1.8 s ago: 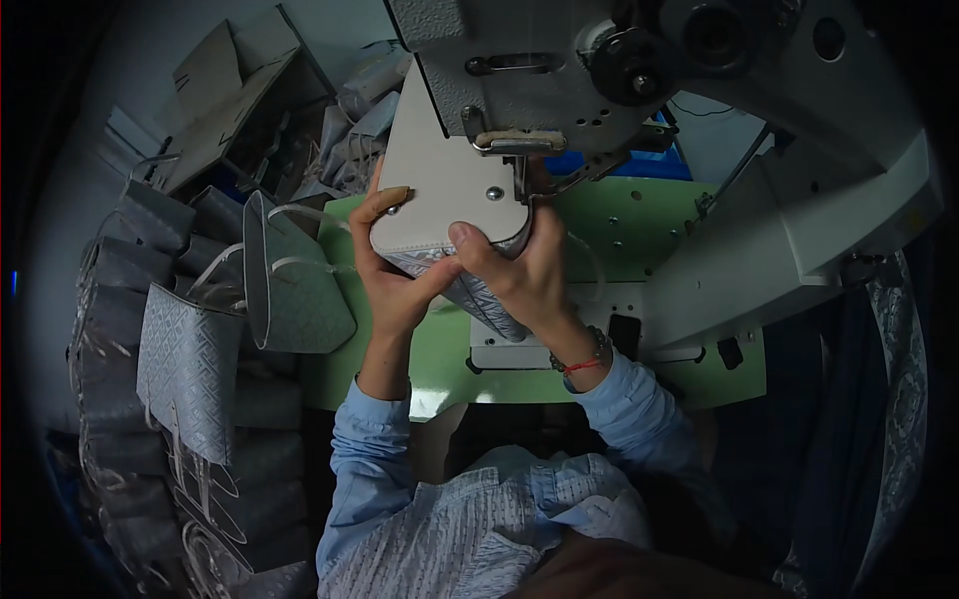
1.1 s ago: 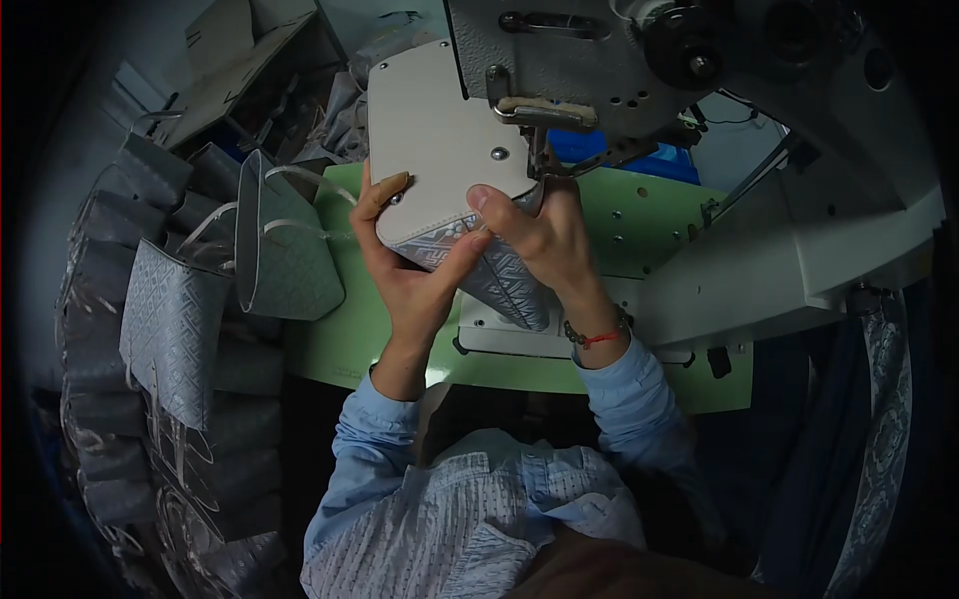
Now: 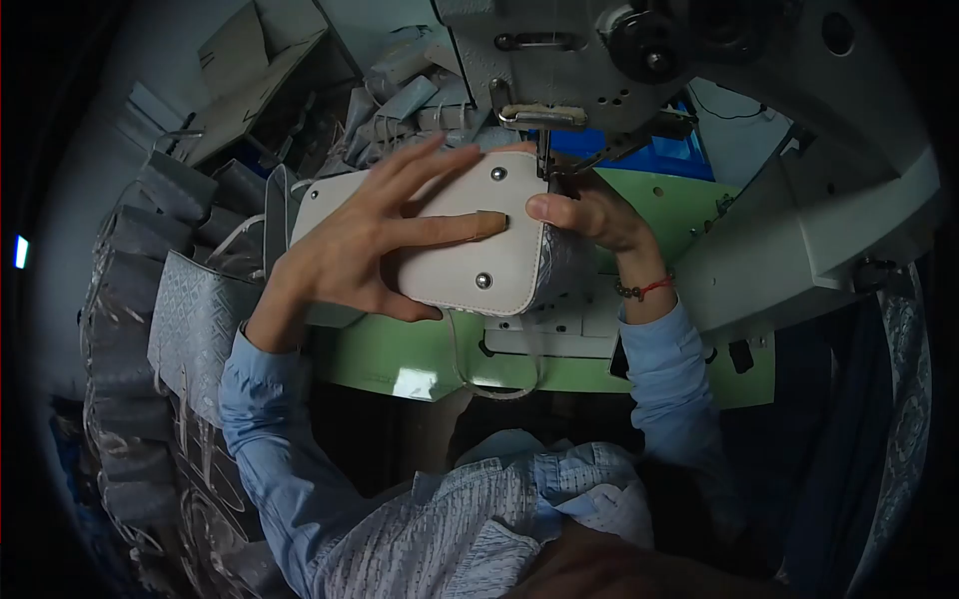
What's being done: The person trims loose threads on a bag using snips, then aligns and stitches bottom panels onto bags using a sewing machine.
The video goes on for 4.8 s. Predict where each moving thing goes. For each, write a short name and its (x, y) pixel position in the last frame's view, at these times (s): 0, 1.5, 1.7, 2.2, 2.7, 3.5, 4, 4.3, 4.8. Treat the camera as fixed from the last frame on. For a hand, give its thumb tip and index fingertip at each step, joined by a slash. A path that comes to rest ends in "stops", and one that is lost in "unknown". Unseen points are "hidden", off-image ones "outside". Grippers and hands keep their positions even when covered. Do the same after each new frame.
silver patterned tote bag: (442, 240) (449, 225) (440, 226) (436, 214) (438, 215) (437, 208) (436, 212) (435, 215) (436, 220)
left hand: (438, 307)/(495, 222) (434, 287)/(536, 206) (430, 287)/(516, 215) (423, 283)/(501, 201) (427, 279)/(509, 199) (414, 274)/(501, 205) (418, 256)/(506, 187) (420, 260)/(504, 185) (430, 260)/(508, 176)
right hand: (531, 205)/(495, 164) (480, 303)/(476, 250) (482, 295)/(470, 269) (482, 286)/(461, 268) (544, 277)/(532, 259) (632, 210)/(596, 203) (632, 239)/(600, 238) (665, 250)/(635, 252) unknown

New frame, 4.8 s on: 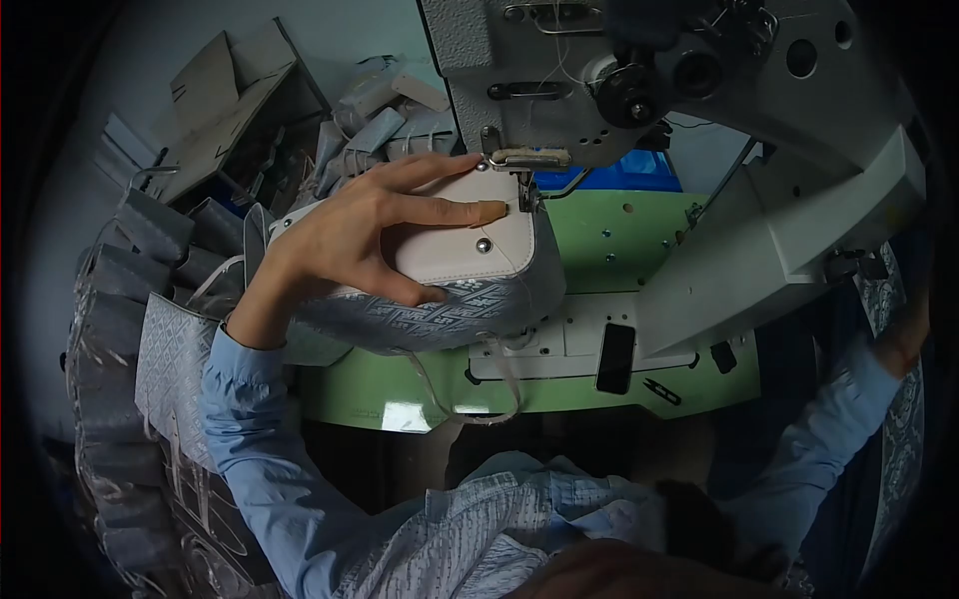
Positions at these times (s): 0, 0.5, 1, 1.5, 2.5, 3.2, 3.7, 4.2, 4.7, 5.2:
silver patterned tote bag: (424, 258) (421, 260) (443, 302) (446, 309) (483, 326) (349, 506) (314, 495) (238, 488) (375, 102) (375, 102)
silver patterned tote bag: (258, 237) (258, 237) (258, 237) (258, 237) (258, 237) (258, 237) (258, 237) (258, 237) (258, 237) (287, 323)
black thread snips: (661, 391) (661, 391) (661, 391) (648, 400) (676, 405) (376, 421) (454, 364) (521, 375) (649, 384) (660, 384)
left hand: (420, 297)/(490, 211) (419, 298)/(489, 214) (485, 353)/(511, 272) (503, 359)/(501, 285) (445, 413)/(322, 274) (344, 581)/(224, 515) (310, 570)/(206, 523) (192, 437)/(83, 367) (319, 214)/(284, 152) (306, 329)/(294, 328)

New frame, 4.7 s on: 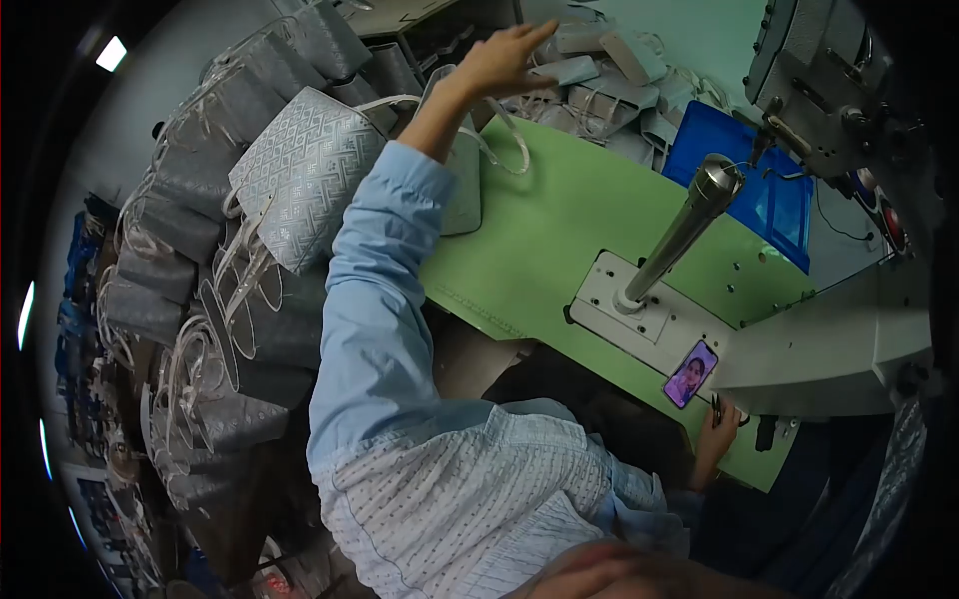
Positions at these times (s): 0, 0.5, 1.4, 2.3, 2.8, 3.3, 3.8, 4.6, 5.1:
silver patterned tote bag: (457, 172) (453, 164) (404, 169) (449, 230) (521, 238) (532, 267) (586, 278) (717, 235) (784, 248)
silver patterned tote bag: (304, 172) (304, 172) (304, 172) (330, 104) (402, 119) stops
silver patterned tote bag: hidden hidden hidden (284, 126) (355, 188) (258, 185) (277, 242) (278, 228) (278, 228)
black thread snips: (716, 409) (720, 418) (725, 431) stops
left hand: (551, 87)/(546, 22) (463, 180)/(451, 174) (246, 105)/(271, 93) (394, 41)/(414, 50) (342, 171)/(278, 153) (202, 198)/(188, 201) (280, 248)/(226, 188) (665, 275)/(718, 160) (656, 255)/(738, 195)
right hand: (713, 408)/(722, 397) (717, 418)/(722, 411) (585, 223)/(571, 217) (633, 193)/(599, 184) (660, 306)/(635, 285) (644, 309)/(625, 294) (672, 274)/(648, 270) (752, 255)/(733, 246) (768, 220)/(768, 198)

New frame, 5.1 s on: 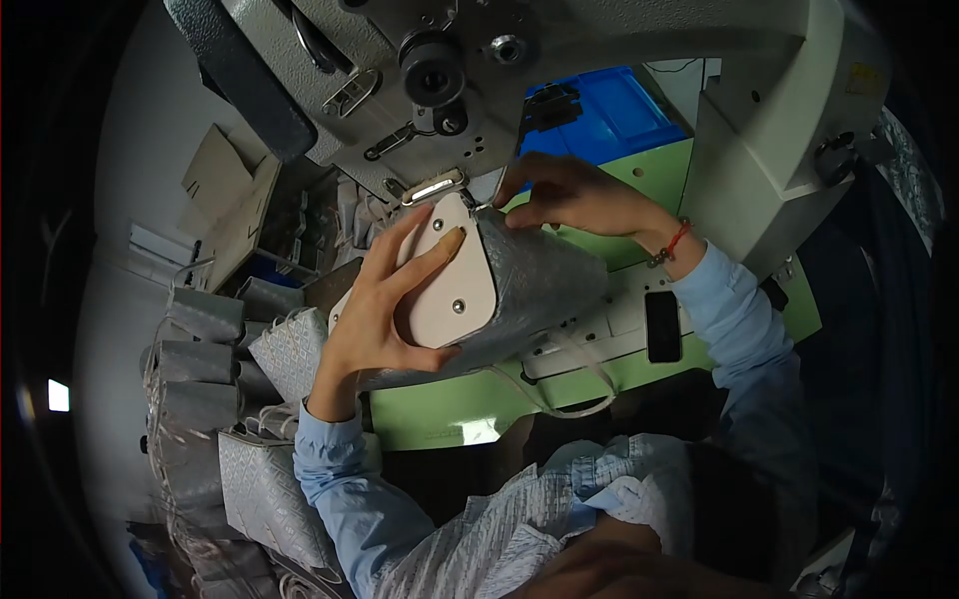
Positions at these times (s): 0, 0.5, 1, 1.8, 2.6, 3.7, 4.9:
silver patterned tote bag: (472, 285) (425, 310) (403, 282) (401, 278) (395, 275) (415, 278) (406, 297)
left hand: (447, 353)/(457, 239) (445, 351)/(447, 227) (414, 316)/(446, 201) (405, 320)/(446, 207) (414, 318)/(452, 213) (411, 307)/(444, 206) (441, 325)/(426, 212)
right hand: (511, 215)/(501, 191) (510, 262)/(519, 253) (499, 165)/(493, 159) (491, 197)/(480, 183) (480, 307)/(498, 212) (628, 303)/(609, 223) unknown

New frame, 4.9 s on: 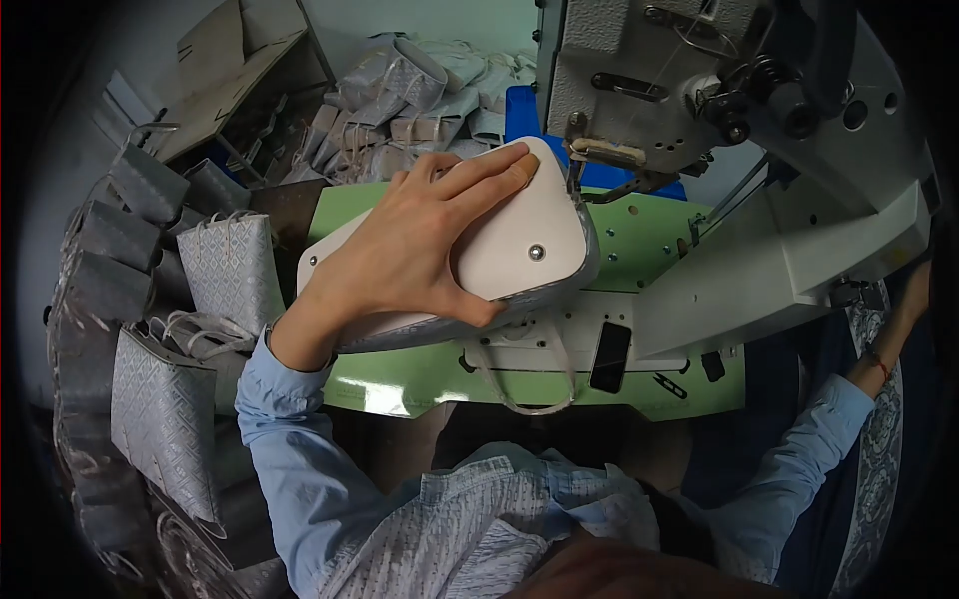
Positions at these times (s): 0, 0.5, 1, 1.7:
silver patterned tote bag: (457, 247) (474, 263) (534, 273) (432, 363)
left hand: (480, 292)/(529, 167) (543, 296)/(533, 128) (530, 295)/(532, 134) (423, 439)/(293, 298)
right hand: (927, 248)/(922, 238) (835, 278)/(844, 251) (655, 231)/(672, 212) (629, 362)/(640, 341)

